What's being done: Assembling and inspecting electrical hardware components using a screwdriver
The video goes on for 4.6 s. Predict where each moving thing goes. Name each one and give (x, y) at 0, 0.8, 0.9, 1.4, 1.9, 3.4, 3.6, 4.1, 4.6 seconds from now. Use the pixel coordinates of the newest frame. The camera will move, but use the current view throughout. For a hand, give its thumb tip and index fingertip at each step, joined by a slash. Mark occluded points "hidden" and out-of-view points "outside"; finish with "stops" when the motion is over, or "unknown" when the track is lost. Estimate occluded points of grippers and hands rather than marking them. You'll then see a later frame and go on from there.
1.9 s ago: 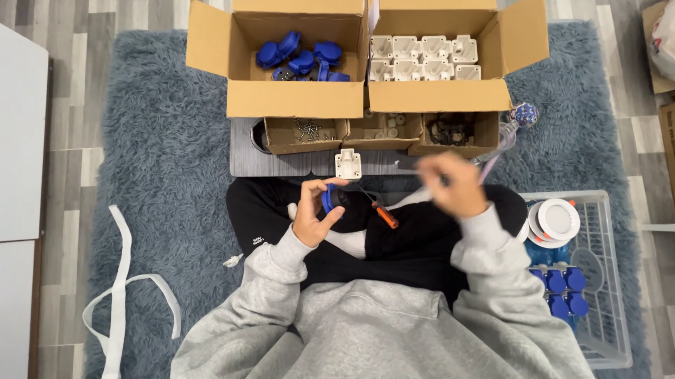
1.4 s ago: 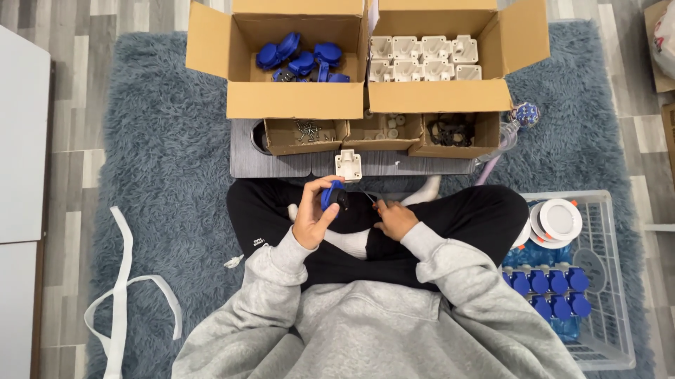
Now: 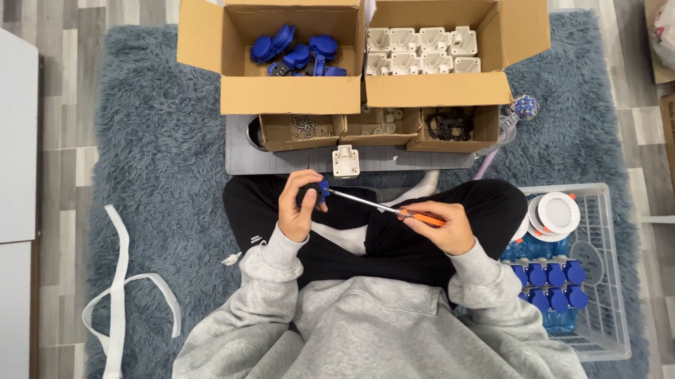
orange-handled screwdriver: (390, 210) (387, 213) (387, 213) (386, 214) (385, 213) (369, 221) stops
left hand: (311, 188)/(322, 180) (326, 188)/(327, 186) (326, 188)/(327, 187) (326, 188)/(326, 188) (329, 188)/(328, 189) (318, 183)/(321, 193) stops
right hand: (403, 221)/(403, 208) (398, 222)/(397, 211) (398, 223)/(397, 212) (398, 223)/(398, 212) (399, 222)/(399, 209) (381, 232)/(379, 221) (386, 228)/(377, 232) (382, 232)/(377, 229) (379, 230)/(378, 217)

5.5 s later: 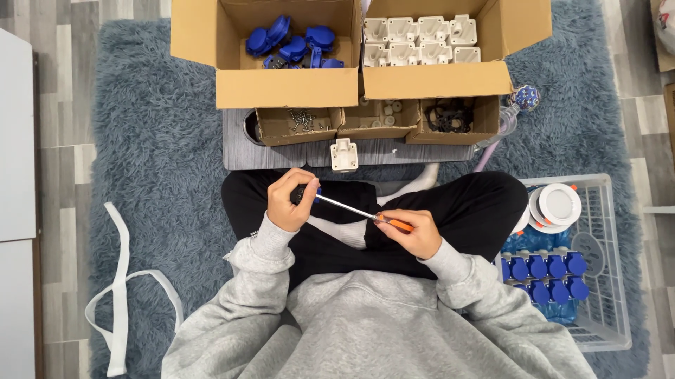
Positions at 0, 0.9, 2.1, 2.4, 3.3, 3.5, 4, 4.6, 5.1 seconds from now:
right hand: (379, 224)/(377, 215) (380, 224)/(375, 222) (377, 228)/(373, 225) (379, 228)/(376, 220) (375, 232)/(374, 219) (378, 236)/(369, 235) (377, 234)/(375, 222) (379, 235)/(373, 235) (379, 230)/(377, 219)

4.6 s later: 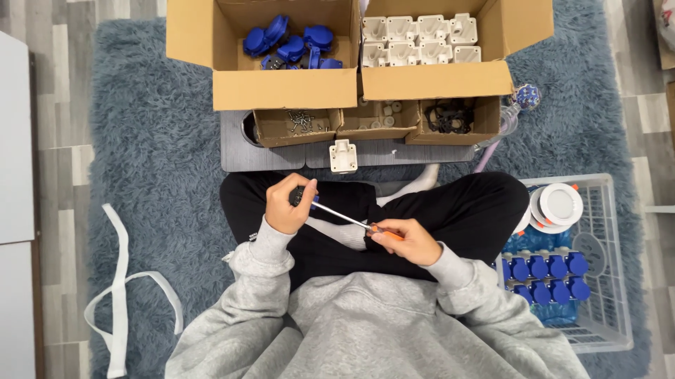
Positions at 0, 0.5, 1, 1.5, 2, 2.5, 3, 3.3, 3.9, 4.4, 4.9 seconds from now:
right hand: (376, 234)/(370, 234) (376, 230)/(374, 218) (379, 231)/(373, 227) (372, 230)/(369, 220) (372, 228)/(369, 217) (374, 231)/(371, 228) (375, 229)/(371, 220) (375, 230)/(370, 223) (376, 230)/(371, 224) (378, 231)/(374, 225) (377, 229)/(375, 218)

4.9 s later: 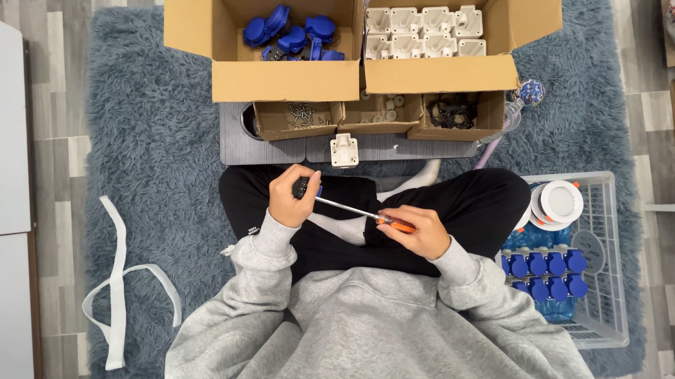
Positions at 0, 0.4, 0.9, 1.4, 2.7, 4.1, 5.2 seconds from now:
blue socket with flip lid: (305, 188) (304, 189) (304, 189) (304, 189) (301, 189) (278, 182) (340, 217)
orange-handled screwdriver: (367, 214) (362, 218) (360, 218) (360, 217) (355, 221) (353, 216) (363, 179)
left hand: (318, 173)/(318, 184) (313, 172)/(316, 185) (311, 170)/(315, 185) (312, 170)/(315, 184) (309, 170)/(313, 186) (283, 168)/(284, 170) (330, 201)/(346, 202)
right hand: (381, 225)/(380, 214) (378, 228)/(372, 224) (380, 228)/(371, 227) (376, 228)/(374, 218) (376, 228)/(367, 230) (377, 227)/(369, 224) (333, 239)/(336, 203)

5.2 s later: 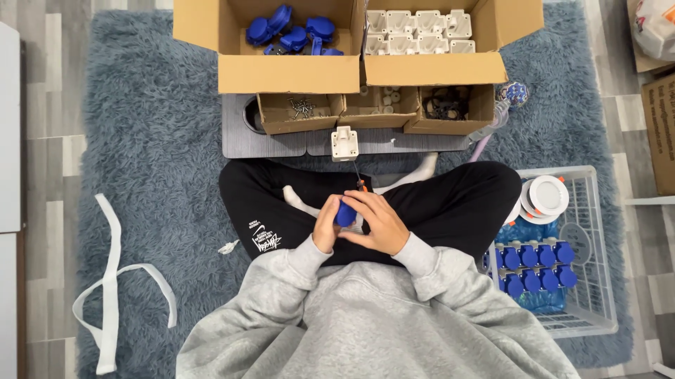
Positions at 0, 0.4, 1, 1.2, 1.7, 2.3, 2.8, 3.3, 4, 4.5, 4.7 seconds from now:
blue socket with flip lid: (345, 213) (349, 220) (352, 230) (351, 231) (351, 212) (358, 199) (354, 193) stops
left hand: (333, 198)/(348, 200) (334, 202)/(353, 202) (332, 204)/(356, 224) (335, 204)/(356, 224) (338, 200)/(355, 196) (371, 215)/(358, 188) (352, 196)/(352, 182) (359, 204)/(353, 180) (358, 201)/(354, 180) (363, 208)/(357, 181) (362, 208)/(356, 180)
right hand: (339, 232)/(343, 196) (344, 234)/(347, 204) (372, 215)/(363, 211) (368, 223)/(361, 216) (350, 221)/(351, 191) (368, 202)/(362, 186) (366, 205)/(361, 182) (364, 205)/(362, 180) (370, 199)/(363, 180) (367, 200)/(364, 184) (368, 198)/(365, 179)

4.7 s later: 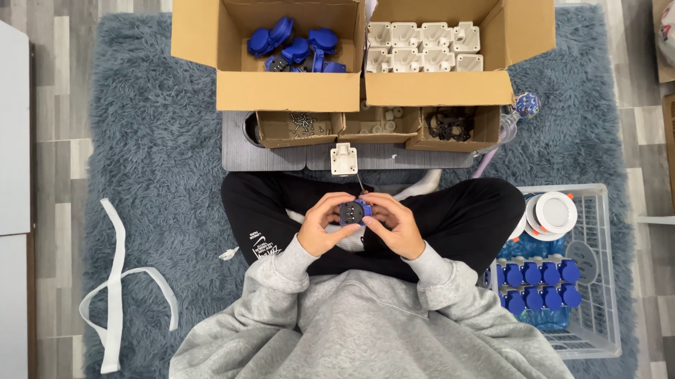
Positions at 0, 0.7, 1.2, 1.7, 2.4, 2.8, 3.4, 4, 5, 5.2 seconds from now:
blue socket with flip lid: (354, 212) (354, 211) (353, 209) (353, 214) (349, 212) (344, 193) (314, 44) stops
left hand: (359, 227)/(353, 198) (355, 218)/(353, 200) (355, 220)/(352, 196) (358, 225)/(355, 201) (351, 219)/(349, 199) (352, 206)/(344, 174) (308, 114)/(304, 101) (350, 172)/(330, 143) (365, 179)/(350, 151) (366, 182)/(354, 154)
right hand: (365, 217)/(362, 197) (367, 214)/(360, 195) (362, 219)/(362, 196) (361, 220)/(360, 200) (362, 224)/(362, 197) (366, 219)/(367, 193) (395, 196)/(394, 188) (392, 166)/(391, 155) (363, 158)/(358, 155) (357, 159)/(352, 155)

